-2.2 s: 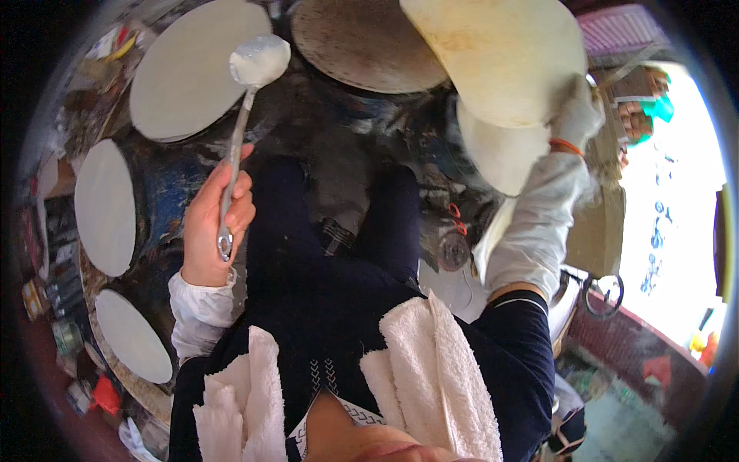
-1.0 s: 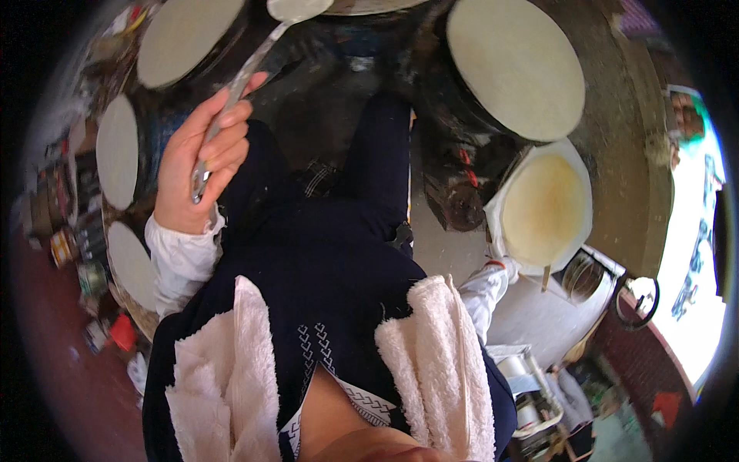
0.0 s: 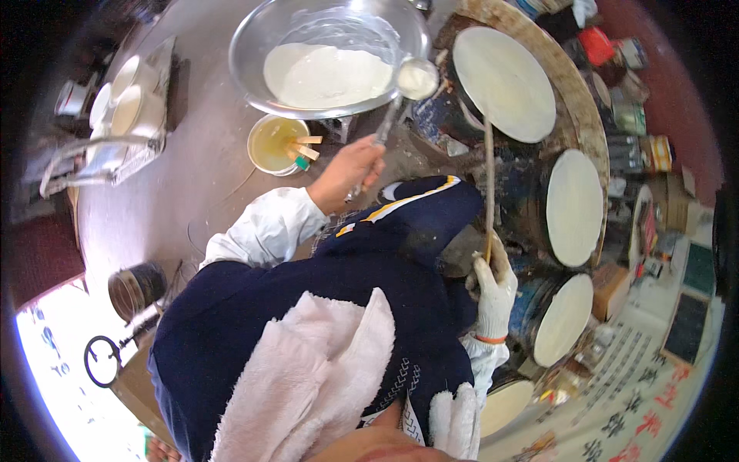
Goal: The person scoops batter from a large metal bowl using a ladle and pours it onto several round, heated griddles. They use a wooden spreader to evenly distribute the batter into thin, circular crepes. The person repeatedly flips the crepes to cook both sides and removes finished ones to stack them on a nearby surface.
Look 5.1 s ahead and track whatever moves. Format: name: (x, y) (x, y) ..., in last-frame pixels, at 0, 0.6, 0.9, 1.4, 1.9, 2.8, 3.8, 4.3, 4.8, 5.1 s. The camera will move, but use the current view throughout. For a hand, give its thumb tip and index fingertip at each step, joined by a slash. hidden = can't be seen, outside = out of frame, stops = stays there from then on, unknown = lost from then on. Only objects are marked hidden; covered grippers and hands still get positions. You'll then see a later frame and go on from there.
long-handled metal ladle: (390, 118) (292, 101) (223, 88) (277, 175) (279, 178) (223, 169) (259, 70) (272, 65) (292, 84) (256, 71)
long narrow wooden spatula: (490, 185) (353, 106) (377, 93) (361, 93) (347, 96) (356, 98) (343, 70) (327, 69) (385, 75) (410, 75)
left hand: (386, 154)/(391, 159) (277, 142)/(280, 115) (230, 142)/(216, 122) (279, 197)/(279, 201) (279, 191)/(286, 193) (214, 185)/(227, 183) (250, 90)/(250, 92) (263, 67)/(276, 72) (273, 110)/(277, 103) (238, 98)/(240, 94)
right hand: (479, 263)/(489, 238) (396, 151)/(394, 130) (412, 145)/(415, 127) (402, 150)/(409, 134) (396, 152)/(403, 135) (390, 161)/(393, 143) (353, 90)/(349, 86) (341, 87)/(334, 91) (422, 111)/(408, 104) (444, 100)/(430, 93)

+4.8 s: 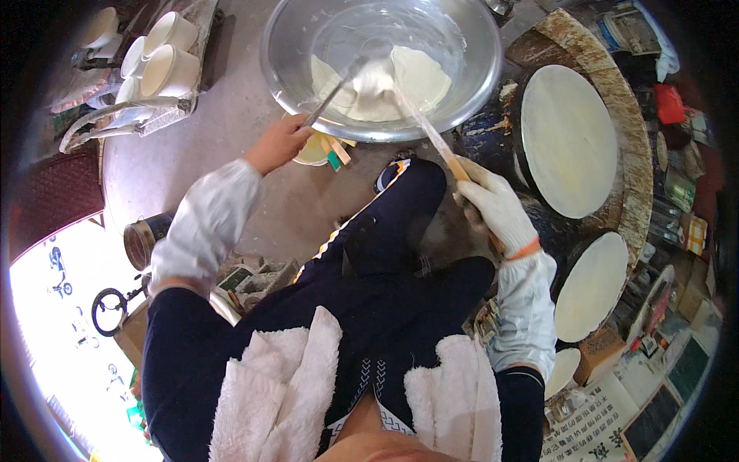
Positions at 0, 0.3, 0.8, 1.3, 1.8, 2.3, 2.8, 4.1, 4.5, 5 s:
long-handled metal ladle: (331, 96) (298, 60) (315, 96) (374, 57) (392, 61) (344, 70) (285, 72) (351, 109) (296, 75) (342, 88)
long narrow wooden spatula: (436, 140) (468, 145) (395, 128) (482, 119) (441, 119) (418, 116) (427, 131) (425, 111) (416, 126) (414, 132)
left hand: (304, 125)/(311, 115) (273, 89)/(277, 82) (301, 117)/(298, 117) (346, 80)/(348, 87) (384, 76)/(377, 82) (319, 88)/(337, 94) (267, 95)/(262, 98) (318, 128)/(316, 126) (279, 97)/(278, 96) (319, 110)/(318, 110)
right hand: (467, 187)/(456, 163) (496, 179)/(486, 159) (422, 138)/(415, 134) (508, 144)/(496, 136) (438, 134)/(436, 127) (431, 189)/(431, 156) (469, 188)/(460, 150) (466, 135)/(452, 120) (453, 146)/(448, 144) (447, 154)/(432, 144)

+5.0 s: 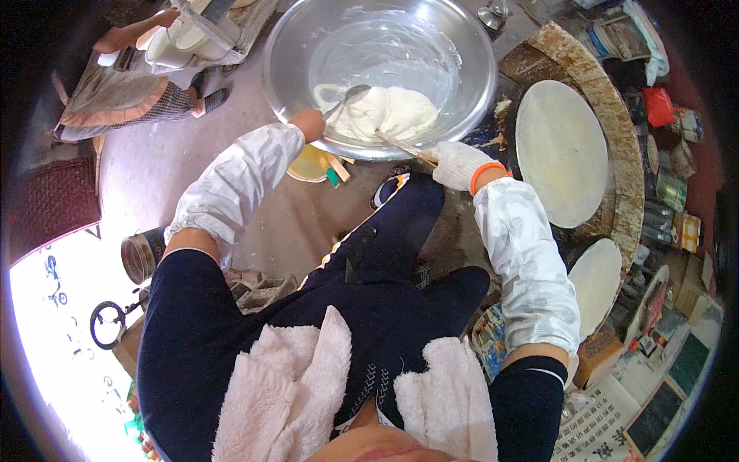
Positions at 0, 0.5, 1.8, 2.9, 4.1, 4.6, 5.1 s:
long-handled metal ladle: (338, 105) (340, 110) (348, 15) (360, 65) (341, 94) (322, 102) (335, 100)
long narrow wooden spatula: (411, 150) (417, 146) (476, 106) (425, 149) (410, 155) (475, 159) (366, 128)
left hand: (316, 128)/(315, 128) (317, 132)/(314, 131) (336, 28)/(300, 50) (350, 102)/(340, 102) (327, 111)/(321, 109) (310, 127)/(310, 131) (319, 136)/(328, 148)
right hand: (443, 171)/(429, 161) (464, 170)/(445, 156) (500, 177)/(485, 135) (428, 155)/(425, 160) (422, 195)/(419, 168) (472, 223)/(469, 197) (364, 161)/(361, 153)

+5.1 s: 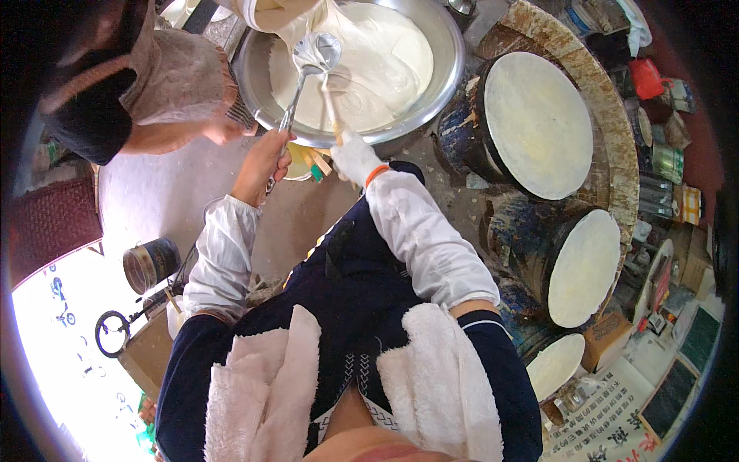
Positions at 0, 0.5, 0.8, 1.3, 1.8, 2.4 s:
long-handled metal ladle: (296, 95) (295, 93) (307, 87) (294, 98) (300, 105) (326, 123)
long narrow wooden spatula: (335, 119) (416, 132) (421, 114) (407, 146) (413, 136) (393, 119)
left hand: (284, 129)/(295, 140) (298, 128)/(301, 134) (303, 119)/(296, 119) (274, 126)/(271, 120) (280, 129)/(277, 124) (311, 128)/(307, 136)
right hand: (336, 150)/(334, 143) (455, 199)/(448, 165) (455, 204)/(457, 165) (429, 216)/(436, 186) (430, 206)/(437, 178) (420, 143)/(410, 126)

